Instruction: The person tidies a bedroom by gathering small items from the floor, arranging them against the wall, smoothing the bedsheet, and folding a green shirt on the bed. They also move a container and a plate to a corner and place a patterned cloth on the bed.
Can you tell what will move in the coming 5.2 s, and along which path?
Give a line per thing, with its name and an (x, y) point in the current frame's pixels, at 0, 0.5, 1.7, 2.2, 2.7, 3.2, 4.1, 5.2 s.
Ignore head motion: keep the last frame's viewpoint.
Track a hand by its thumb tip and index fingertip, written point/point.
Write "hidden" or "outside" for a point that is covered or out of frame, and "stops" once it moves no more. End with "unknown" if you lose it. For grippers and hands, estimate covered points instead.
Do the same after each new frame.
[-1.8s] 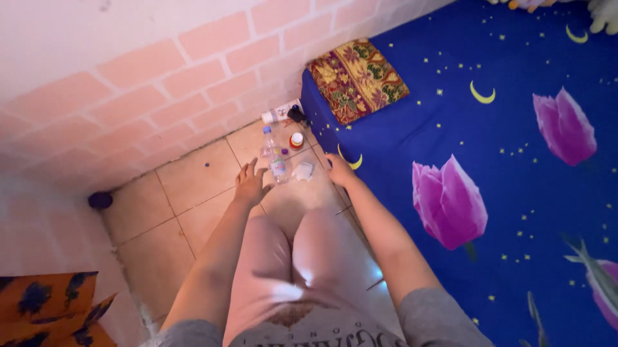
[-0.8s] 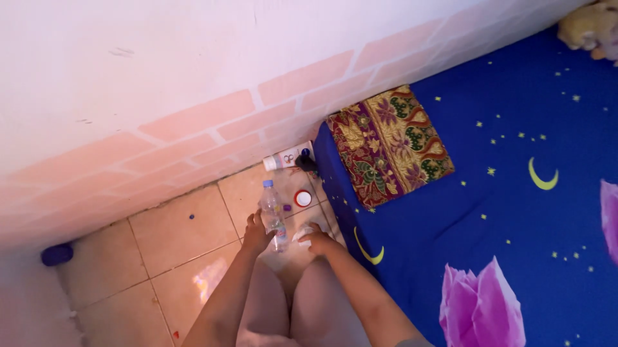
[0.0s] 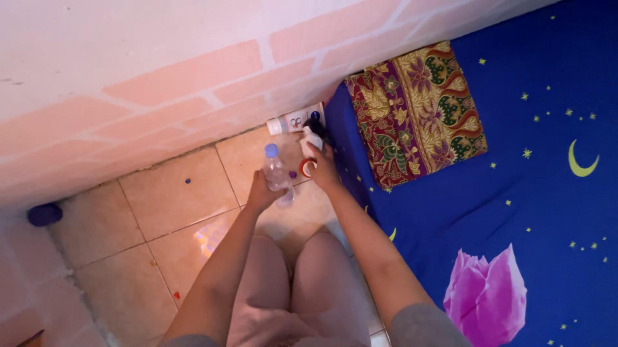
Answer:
clear water bottle with blue cap: (275, 173) (249, 137) (259, 155) stops
small white crumpled item: (311, 143) (313, 161) stops
small white jar with yellow lid: (310, 168) (312, 169) hidden (320, 188) (332, 201) (315, 177) (306, 167) (288, 174)
round red-lidded container: (305, 171) (305, 171) hidden hidden (322, 188) (311, 184) (289, 178) (289, 178)
small clear bottle with purple cap: (292, 176) (292, 176) (282, 207) (272, 202) (277, 210) (277, 210) (277, 210) (265, 189)
left hand: (286, 190)/(270, 172) (265, 147)/(239, 128) (277, 211)/(276, 199) (282, 210)/(269, 189) (314, 195)/(322, 173) (294, 169)/(293, 156) (284, 203)/(275, 185) (269, 185)/(265, 175)
right hand: (309, 164)/(309, 142) (316, 180)/(309, 164) (323, 199)/(322, 190) (317, 194)/(323, 178) (330, 207)/(333, 192) (313, 187)/(317, 167) (307, 178)/(308, 157) (303, 174)/(308, 150)

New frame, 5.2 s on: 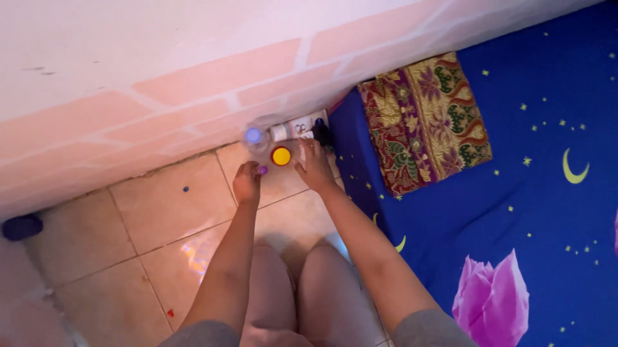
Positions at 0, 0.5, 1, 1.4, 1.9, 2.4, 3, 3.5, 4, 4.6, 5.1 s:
blue tulip-print bedsheet: (517, 202) (517, 202) (517, 202) (517, 202) outside (544, 346) outside outside outside outside outside
left hand: (259, 175)/(256, 165) (250, 183)/(243, 178) (346, 226)/(350, 219) (370, 271)/(376, 274) (357, 274)/(365, 271) (390, 299)/(392, 288) outside outside outside outside outside
right hand: (295, 163)/(301, 139) (312, 187)/(323, 167) (373, 259)/(389, 253) outside outside outside outside outside outside outside outside

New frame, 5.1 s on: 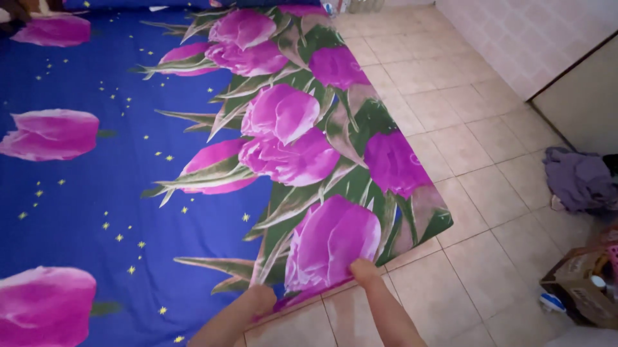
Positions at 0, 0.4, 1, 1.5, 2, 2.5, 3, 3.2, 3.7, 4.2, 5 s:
blue tulip-print bedsheet: (188, 159) (191, 160) (202, 147) (202, 147) (202, 147) (202, 147) hidden hidden hidden hidden hidden
left hand: (268, 309)/(265, 307) (265, 321)/(262, 313) (295, 271)/(293, 256) (332, 224)/(338, 212) (400, 175)/(405, 162) (482, 129)/(491, 119) (586, 111)/(595, 104) (608, 113)/(616, 107) outside (611, 151)/outside outside
right hand: (356, 268)/(352, 269) (356, 275)/(355, 276) (397, 302)/(397, 278) (463, 264)/(461, 243) (525, 249)/(529, 231) outside outside outside outside outside outside

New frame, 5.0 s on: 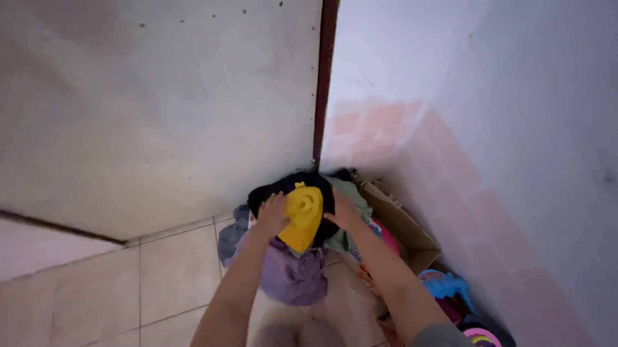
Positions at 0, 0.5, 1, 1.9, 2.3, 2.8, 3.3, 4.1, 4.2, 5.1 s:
yellow cloth: (302, 216) (234, 267) (170, 346) stops
black garment: (275, 193) (275, 193) (272, 192) (236, 243) (212, 242) (225, 220) (234, 217) (255, 206) (254, 201) (287, 225)
left hand: (291, 221)/(286, 196) (245, 251)/(243, 241) (246, 247)/(244, 233) (180, 246)/(207, 233) (145, 260)/(175, 220) (138, 249)/(150, 245) (204, 273)/(187, 254) (204, 261)/(194, 253) (184, 250)/(178, 247) (255, 241)/(232, 246)
right hand: (326, 214)/(333, 187) (342, 187)/(346, 178) (293, 197)/(288, 180) (230, 186)/(233, 193) (254, 264)/(246, 246) (255, 188)/(261, 184) (233, 179)/(224, 168) (300, 141)/(300, 125) (310, 138)/(313, 119) (315, 196)/(332, 167)

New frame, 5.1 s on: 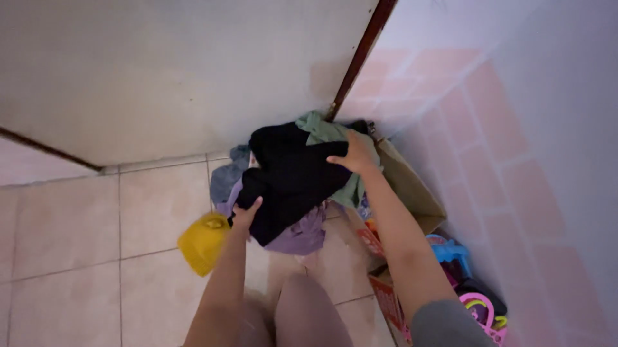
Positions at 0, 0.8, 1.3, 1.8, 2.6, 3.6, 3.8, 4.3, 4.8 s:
black garment: (290, 185) (308, 161) (468, 201) (539, 253) (472, 183) hidden hidden hidden hidden
green long-sleeved shirt: (333, 140) (345, 154) (503, 159) (564, 188) (494, 52) outside outside outside hidden
left hand: (261, 201)/(234, 205) (306, 154)/(293, 109) (490, 187)/(499, 155) (546, 206)/(559, 168) outside (552, 326)/(546, 294) outside outside outside
right hand: (331, 159)/(351, 129) (358, 138)/(359, 123) (578, 216)/(585, 186) (612, 255)/outside (495, 150)/(495, 117) unknown

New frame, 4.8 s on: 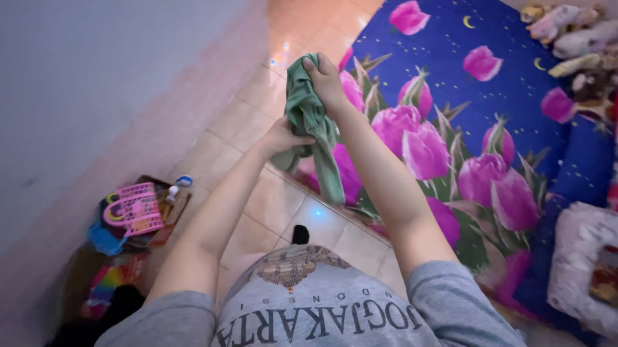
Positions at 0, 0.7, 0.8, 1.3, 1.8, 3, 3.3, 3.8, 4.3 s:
green long-sleeved shirt: (309, 116) (368, 86) (372, 84) (406, 101) (401, 120) (437, 112) (458, 141) (501, 173) (454, 113)
left hand: (304, 135)/(302, 112) (325, 29)/(340, 20) (329, 11)/(345, 3) (379, 3)/(369, 10) (392, 43)/(402, 32) (430, 20)/(437, 18) (470, 55)/(482, 55) (507, 82)/(522, 79) (423, 44)/(431, 44)
right hand: (306, 61)/(308, 64) (462, 80)/(458, 72) (487, 85)/(484, 72) (513, 102)/(502, 108) (503, 107)/(496, 110) (537, 132)/(537, 133) (556, 172)/(552, 178) (583, 201)/(588, 204) (433, 111)/(432, 111)

